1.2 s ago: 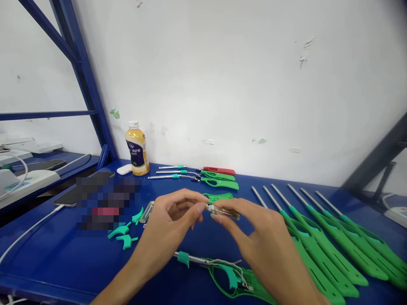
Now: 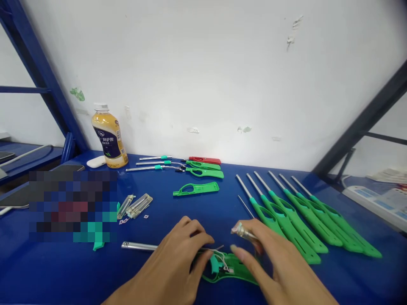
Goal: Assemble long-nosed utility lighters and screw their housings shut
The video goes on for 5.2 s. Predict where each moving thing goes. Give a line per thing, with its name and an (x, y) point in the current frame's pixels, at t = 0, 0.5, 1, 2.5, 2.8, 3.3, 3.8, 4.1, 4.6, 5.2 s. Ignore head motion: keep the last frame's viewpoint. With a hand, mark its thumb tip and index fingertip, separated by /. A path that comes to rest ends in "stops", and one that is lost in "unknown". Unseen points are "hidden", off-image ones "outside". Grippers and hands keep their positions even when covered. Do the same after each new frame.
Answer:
clear lighter fuel tank: (245, 233) (237, 250) stops
left hand: (206, 243)/(218, 247) (194, 244)/(206, 252) (194, 242)/(203, 257) (188, 251)/(209, 254) (207, 254)/(215, 268) (205, 263)/(216, 260) (196, 263)/(212, 253) (203, 253)/(208, 264) (194, 263)/(212, 255) (199, 259)/(209, 260)
right hand: (239, 242)/(233, 231) (226, 254)/(218, 244) (220, 261)/(224, 257) (218, 267)/(222, 258) (220, 266)/(224, 261) (217, 273)/(222, 260) (218, 269)/(221, 254) (219, 268)/(220, 250) stops

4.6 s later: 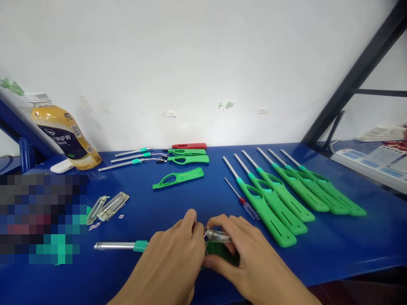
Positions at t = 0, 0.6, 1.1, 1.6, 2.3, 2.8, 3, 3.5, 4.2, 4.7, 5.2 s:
clear lighter fuel tank: (220, 236) (220, 237) (219, 235) (218, 235) (220, 237) (222, 242) (224, 247) (225, 252) (224, 256) stops
left hand: (176, 257)/(198, 244) (181, 252)/(194, 250) (174, 257)/(194, 245) (183, 225)/(189, 237) unknown
right hand: (203, 259)/(204, 237) (203, 256)/(204, 239) (204, 255)/(205, 240) (200, 257)/(203, 238) (204, 257)/(205, 238) (210, 266)/(217, 258) (208, 262)/(223, 260) (207, 259)/(223, 262) (213, 258)/(220, 269) stops

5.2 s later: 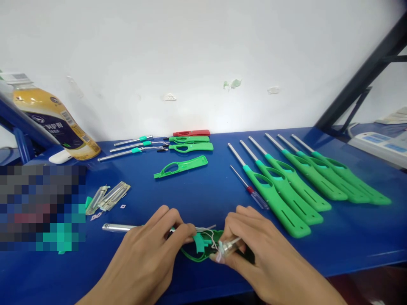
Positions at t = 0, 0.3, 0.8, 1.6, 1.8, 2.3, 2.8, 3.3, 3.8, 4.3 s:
clear lighter fuel tank: (230, 247) (228, 245) (231, 248) (234, 246) (232, 246) (233, 249) (236, 250) (237, 255) (236, 257) (236, 260)
open green lighter with metal nozzle: (194, 240) (194, 238) (195, 238) (195, 233) (196, 232) (196, 232) (196, 234) stops
left hand: (168, 230)/(193, 236) (169, 230)/(193, 233) (176, 231)/(197, 235) (176, 224)/(199, 228) (176, 221)/(200, 227) (172, 223)/(201, 222) (168, 227)/(202, 225) (174, 225)/(203, 228) (194, 240)/(207, 233) (194, 236)/(208, 234)
right hand: (219, 248)/(227, 256) (219, 250)/(218, 253) (223, 243)/(226, 256) (222, 237)/(231, 255) (223, 239)/(233, 255) (231, 235)/(230, 254) (233, 234)/(231, 252) (230, 236)/(232, 257) (232, 241)/(230, 258) (230, 244)/(226, 259)

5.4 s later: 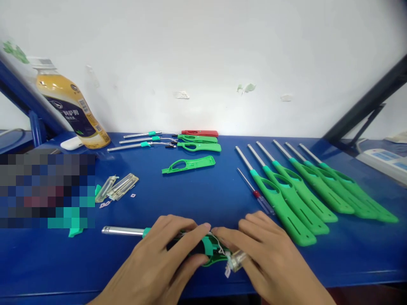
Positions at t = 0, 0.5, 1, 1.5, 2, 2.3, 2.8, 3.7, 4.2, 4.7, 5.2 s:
clear lighter fuel tank: (238, 259) (238, 259) (238, 260) (237, 260) (238, 259) (240, 256) (241, 258) (243, 268) (241, 269) stops
left hand: (199, 251)/(209, 229) (202, 246)/(209, 227) (200, 246)/(206, 225) (198, 245)/(203, 236) (198, 243)/(203, 240) (196, 246)/(204, 239) (197, 245)/(207, 231) (201, 227)/(216, 230) (197, 226)/(213, 224) (198, 226)/(212, 229) (198, 229)/(213, 232)
right hand: (238, 239)/(213, 233) (240, 238)/(212, 230) (239, 238)/(214, 232) (240, 237)/(215, 232) (239, 237)/(215, 234) (237, 234)/(220, 238) (231, 231)/(221, 240) (223, 245)/(219, 242) (223, 246)/(212, 234) (224, 249)/(209, 231) (226, 249)/(211, 241)

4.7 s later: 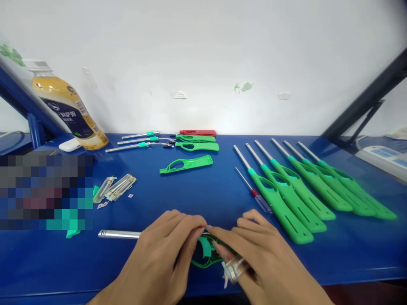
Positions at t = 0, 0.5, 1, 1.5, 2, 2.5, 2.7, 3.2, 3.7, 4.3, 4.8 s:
clear lighter fuel tank: (237, 269) (235, 268) (235, 268) (237, 269) (246, 228) (242, 237) (242, 237) (242, 237) (240, 239) (237, 243) (236, 245)
open green lighter with metal nozzle: (195, 245) (194, 245) (194, 249) (194, 249) (193, 249) (193, 250) (192, 250) (192, 251) (192, 252) (193, 253) (193, 256)
left hand: (194, 226)/(208, 228) (194, 228)/(209, 231) (191, 235)/(209, 231) (198, 236)/(214, 238) (195, 237)/(215, 237) (202, 239)/(214, 241) (203, 237)/(214, 241) (201, 239)/(214, 242) (199, 239)/(214, 243) (195, 244)/(215, 243) (196, 241)/(216, 245)
right hand: (221, 248)/(206, 231) (223, 248)/(208, 240) (229, 244)/(210, 240) (224, 245)/(215, 253) (238, 233)/(235, 226) (232, 235)/(234, 249) (233, 234)/(235, 247) (234, 235)/(237, 248) (230, 238)/(232, 247) (227, 242)/(229, 250) (227, 244)/(228, 252)

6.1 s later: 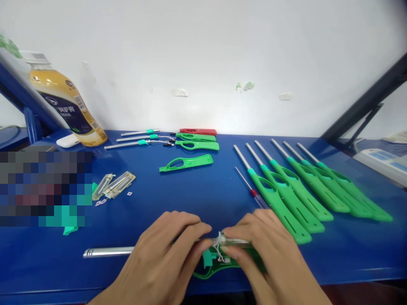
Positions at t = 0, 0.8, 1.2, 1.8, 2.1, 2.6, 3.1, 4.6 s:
clear lighter fuel tank: (236, 241) (240, 241) (238, 239) (236, 239) (236, 238) (236, 239) (237, 239) (236, 263)
left hand: (199, 241)/(208, 234) (185, 252)/(201, 240) (183, 245)/(199, 247) (180, 240)/(197, 243) (180, 238)/(199, 245) (181, 237)/(199, 245) (175, 245)/(203, 245) (174, 250)/(199, 244)
right hand: (226, 242)/(225, 244) (233, 239)/(229, 239) (230, 239)/(227, 235) (226, 241)/(225, 236) (226, 242)/(225, 237) (226, 242)/(225, 237) (228, 241)/(226, 237) (230, 272)/(226, 261)

